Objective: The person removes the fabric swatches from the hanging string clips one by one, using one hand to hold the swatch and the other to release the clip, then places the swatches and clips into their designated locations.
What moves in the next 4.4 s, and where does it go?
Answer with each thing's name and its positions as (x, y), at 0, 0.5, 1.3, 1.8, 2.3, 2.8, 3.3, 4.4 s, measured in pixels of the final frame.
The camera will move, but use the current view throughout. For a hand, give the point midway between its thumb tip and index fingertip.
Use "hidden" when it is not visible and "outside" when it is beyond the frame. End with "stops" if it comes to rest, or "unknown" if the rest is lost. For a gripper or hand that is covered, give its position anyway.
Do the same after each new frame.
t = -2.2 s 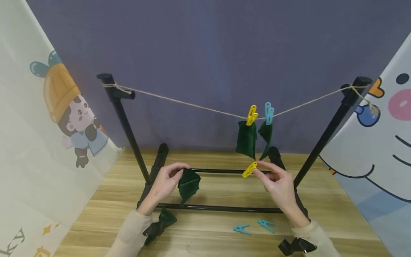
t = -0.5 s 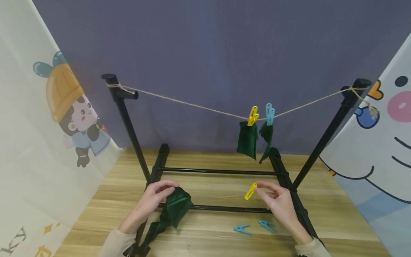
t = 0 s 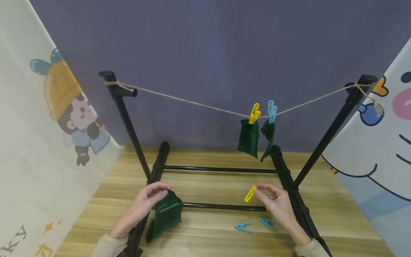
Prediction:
dark green fabric swatch: (168, 213) (166, 217) (166, 221) stops
yellow clothespin: (250, 193) (249, 201) (240, 215) (236, 218) stops
left hand: (169, 191) (170, 201) (173, 218) (172, 221) (171, 222) (173, 215) (173, 209) (179, 200)
right hand: (257, 191) (254, 200) (245, 218) (245, 222) (246, 222) (248, 218) (251, 209) (250, 198)

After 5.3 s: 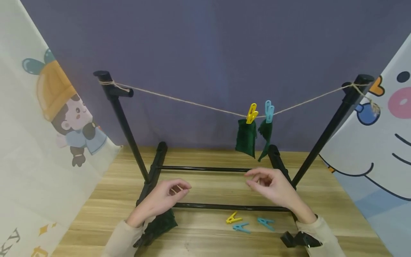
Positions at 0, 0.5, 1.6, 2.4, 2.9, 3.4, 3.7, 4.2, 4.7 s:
left hand: (191, 192) (198, 186) (208, 167) (214, 154) (227, 153) (237, 145) (240, 143) (243, 137) (244, 143)
right hand: (249, 181) (253, 172) (257, 155) (264, 133) (262, 119) (259, 106) (257, 108) stops

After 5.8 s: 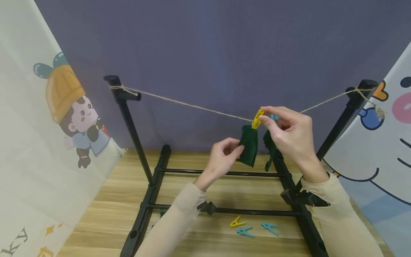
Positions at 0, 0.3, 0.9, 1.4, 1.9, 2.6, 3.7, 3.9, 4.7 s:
dark green fabric swatch: (249, 146) (243, 155) (234, 156) (227, 158) (224, 161) (221, 164) (216, 170) (216, 171) (212, 173)
yellow clothespin: (258, 119) (261, 117) (264, 115) (260, 124) (258, 130) (257, 137) (258, 153) (257, 157) (254, 168)
left hand: (246, 147) (243, 148) (235, 149) (229, 150) (227, 152) (224, 157) (219, 167) (218, 170) (215, 174)
right hand: (263, 113) (266, 112) (272, 111) (269, 121) (266, 127) (266, 135) (266, 151) (265, 154) (261, 166)

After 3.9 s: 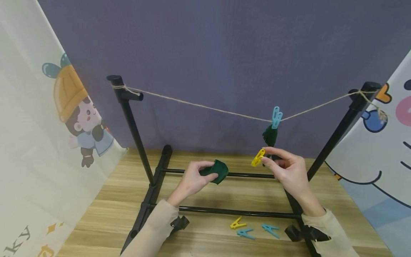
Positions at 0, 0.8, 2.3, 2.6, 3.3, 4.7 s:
dark green fabric swatch: (217, 171) (213, 173) (205, 184) (202, 186) (196, 193) (177, 220)
yellow clothespin: (258, 158) (255, 169) (249, 191) (249, 194) (247, 201) (234, 226)
left hand: (219, 171) (215, 175) (207, 185) (205, 187) (198, 195) (180, 214)
right hand: (266, 156) (262, 167) (254, 186) (252, 189) (250, 197) (239, 227)

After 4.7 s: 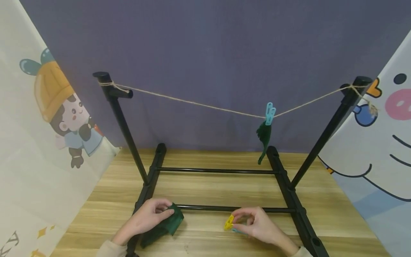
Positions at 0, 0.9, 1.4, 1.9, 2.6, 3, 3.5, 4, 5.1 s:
dark green fabric swatch: (171, 219) (163, 224) stops
yellow clothespin: (229, 223) (222, 231) stops
left hand: (175, 213) (166, 212) (170, 221) (173, 209) (189, 194) (195, 193) (208, 189) (215, 185) (232, 177)
right hand: (234, 224) (232, 231) (235, 226) (238, 218) (248, 199) (249, 192) (254, 183) (259, 173) (270, 154)

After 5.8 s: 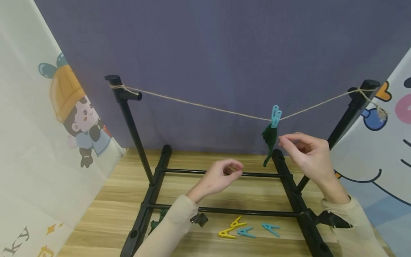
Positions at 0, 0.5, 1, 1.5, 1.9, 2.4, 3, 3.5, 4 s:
left hand: (246, 172) (248, 168) (254, 164) (259, 153) (262, 141) (265, 137) (272, 134) (274, 135) (274, 137)
right hand: (286, 142) (286, 134) (286, 124) (287, 116) (284, 111) stops

